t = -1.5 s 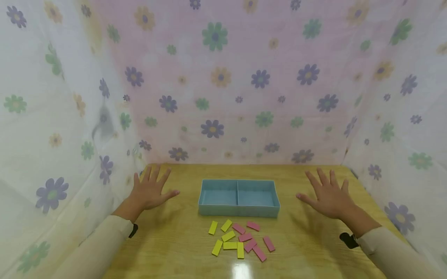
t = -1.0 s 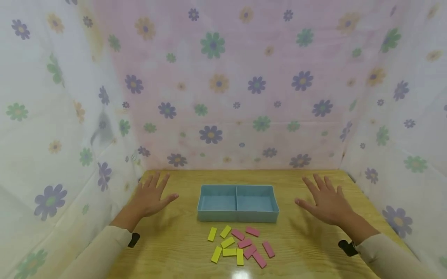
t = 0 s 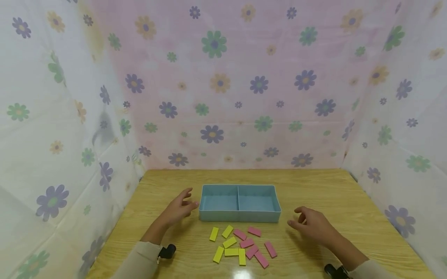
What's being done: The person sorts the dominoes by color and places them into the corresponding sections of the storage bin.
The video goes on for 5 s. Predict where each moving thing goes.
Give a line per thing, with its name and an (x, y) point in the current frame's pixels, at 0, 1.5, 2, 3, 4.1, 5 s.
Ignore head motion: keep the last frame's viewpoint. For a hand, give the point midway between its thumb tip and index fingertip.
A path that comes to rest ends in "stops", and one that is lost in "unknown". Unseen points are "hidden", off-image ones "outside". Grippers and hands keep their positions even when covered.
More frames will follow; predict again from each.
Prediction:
pink domino: (270, 249) (270, 249) (269, 248) (267, 245) (252, 208) (238, 191)
right hand: (296, 218) (276, 247) (273, 249) (271, 243) (257, 205) (242, 189)

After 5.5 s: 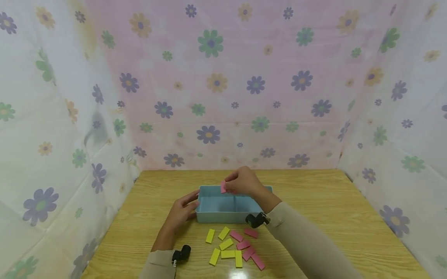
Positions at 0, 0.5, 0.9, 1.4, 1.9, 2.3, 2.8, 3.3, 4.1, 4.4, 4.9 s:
pink domino: (223, 187) (216, 186) (208, 190) (207, 199) (205, 204) stops
right hand: (228, 184) (219, 184) (213, 190) (212, 199) (211, 204) (210, 204) (211, 203) (212, 200) (222, 197) (229, 203) (243, 213)

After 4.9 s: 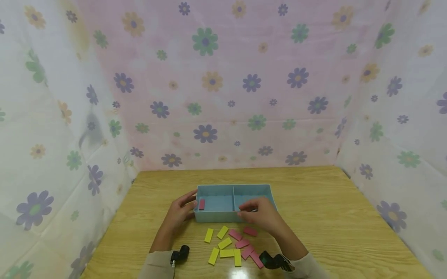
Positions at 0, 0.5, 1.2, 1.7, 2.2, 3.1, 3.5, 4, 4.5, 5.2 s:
pink domino: (250, 232) (250, 232) (249, 231) (249, 235) (249, 239) (249, 237) (249, 236) (248, 235) (244, 226) (238, 213)
right hand: (242, 212) (251, 220) (251, 231) (251, 235) (250, 238) (253, 238) (252, 238) (251, 235) (248, 225) (243, 210)

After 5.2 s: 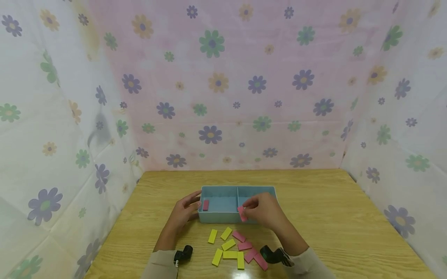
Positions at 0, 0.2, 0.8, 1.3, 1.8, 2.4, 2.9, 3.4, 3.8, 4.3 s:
pink domino: (242, 214) (240, 209) (233, 201) (227, 197) (222, 193) (221, 192) (216, 199) (213, 202) (211, 205) (211, 206)
right hand: (247, 211) (244, 207) (237, 199) (231, 195) (226, 191) (226, 193) (222, 199) (218, 203) (217, 205) (217, 197)

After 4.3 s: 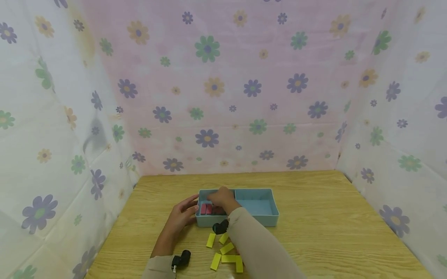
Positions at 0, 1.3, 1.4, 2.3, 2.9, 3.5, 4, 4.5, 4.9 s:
right hand: (215, 200) (212, 197) (214, 198) (245, 214) (246, 229) (241, 240) (242, 243) stops

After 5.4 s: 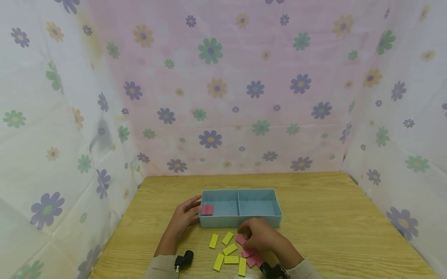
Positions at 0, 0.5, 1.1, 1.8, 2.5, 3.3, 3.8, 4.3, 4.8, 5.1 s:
pink domino: (242, 241) (242, 240) (240, 238) (243, 221) (240, 200) (229, 194) (221, 198) (220, 204) (217, 209) (216, 210)
right hand: (245, 243) (244, 242) (243, 238) (244, 217) (244, 197) (232, 193) (224, 197) (225, 205) (222, 208) (223, 208)

